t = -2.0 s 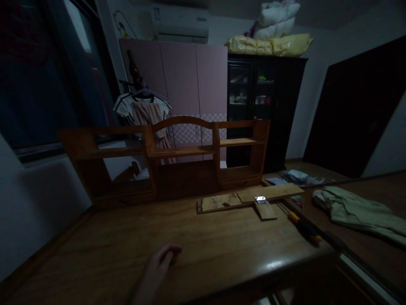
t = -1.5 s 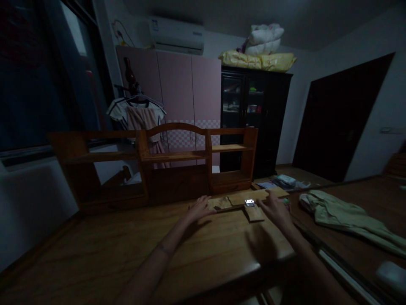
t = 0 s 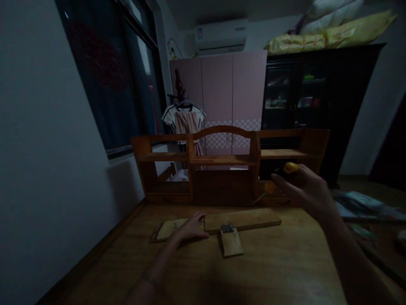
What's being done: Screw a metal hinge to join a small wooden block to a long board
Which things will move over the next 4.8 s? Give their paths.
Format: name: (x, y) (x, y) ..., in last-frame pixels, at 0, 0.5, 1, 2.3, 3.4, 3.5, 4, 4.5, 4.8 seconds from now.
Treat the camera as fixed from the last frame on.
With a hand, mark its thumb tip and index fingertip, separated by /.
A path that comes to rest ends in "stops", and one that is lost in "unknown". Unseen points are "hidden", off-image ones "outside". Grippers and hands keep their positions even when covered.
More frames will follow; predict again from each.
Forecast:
yellow and black screwdriver: (277, 180) (228, 192) (225, 194) (225, 196) (223, 199) stops
left hand: (208, 238)/(207, 215) (224, 228)/(227, 222) (223, 226)/(227, 224) (223, 225)/(225, 221) (223, 225)/(225, 222) (223, 226)/(225, 222) (223, 225)/(226, 221) (222, 225)/(227, 221) (222, 225)/(227, 225)
right hand: (278, 178)/(282, 174) (230, 186)/(233, 182) (227, 191)/(231, 188) (226, 193)/(230, 189) (221, 194)/(223, 188) (222, 193)/(221, 185) (221, 193)/(218, 181) stops

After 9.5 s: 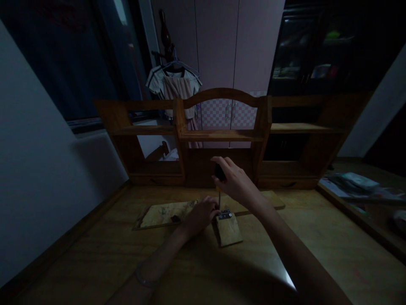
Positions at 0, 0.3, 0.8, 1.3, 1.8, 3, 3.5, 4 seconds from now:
yellow and black screwdriver: (219, 182) (221, 183) (220, 182) (223, 181) (223, 182) (266, 161) (238, 179) (235, 181)
left hand: (219, 212)/(217, 210) (220, 212)/(216, 210) (222, 212)/(218, 209) (220, 210)/(220, 206) (221, 211)/(221, 210) (198, 194)/(198, 193) (228, 212)/(230, 209) (227, 212)/(230, 209)
right hand: (216, 178)/(212, 161) (217, 180)/(213, 163) (217, 177)/(213, 161) (221, 176)/(215, 159) (222, 176)/(216, 161) (271, 152)/(274, 130) (237, 173)/(235, 164) (233, 175)/(232, 166)

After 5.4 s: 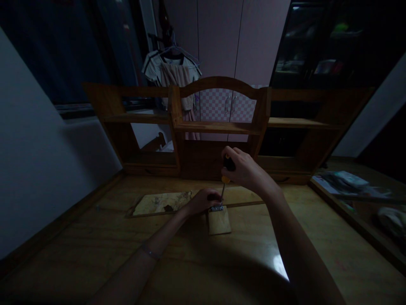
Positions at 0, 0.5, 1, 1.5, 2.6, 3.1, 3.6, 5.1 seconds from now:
right hand: (226, 169)/(224, 160) (224, 167)/(221, 157) (223, 165)/(219, 154) (222, 164)/(219, 153) (222, 165)/(220, 155) (221, 163)/(220, 152) (221, 163)/(219, 154) (226, 164)/(220, 148)

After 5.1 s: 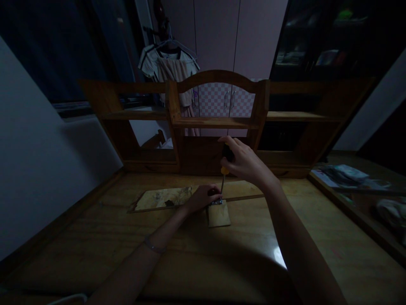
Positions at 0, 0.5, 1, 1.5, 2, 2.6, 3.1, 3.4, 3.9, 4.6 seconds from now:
yellow and black screwdriver: (226, 165) (228, 163) (248, 144) (261, 144) (239, 154) (215, 171) stops
left hand: (222, 196)/(221, 195) (222, 192)/(220, 193) (193, 176)/(192, 175) unknown
right hand: (224, 158)/(218, 143) (226, 153)/(224, 140) (252, 132)/(257, 115) (269, 127)/(276, 109) (242, 143)/(242, 127) (215, 165)/(210, 152) (214, 165)/(212, 156) stops

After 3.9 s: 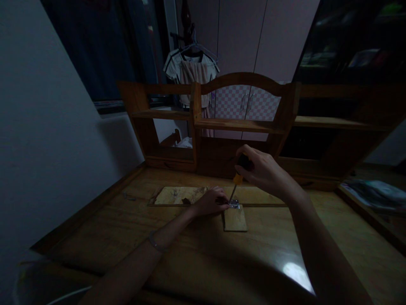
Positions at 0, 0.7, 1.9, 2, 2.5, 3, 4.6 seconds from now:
left hand: (230, 207)/(228, 204) (230, 207)/(228, 204) (231, 207)/(229, 204) (231, 208)/(230, 204) (231, 207)/(229, 204) (231, 209)/(229, 204) (237, 216)/(233, 213)
right hand: (240, 168)/(238, 159) (239, 167)/(237, 159) (229, 167)/(232, 152) (228, 167)/(233, 152) (236, 171)/(230, 160) (230, 171)/(229, 159) (234, 174)/(230, 161)

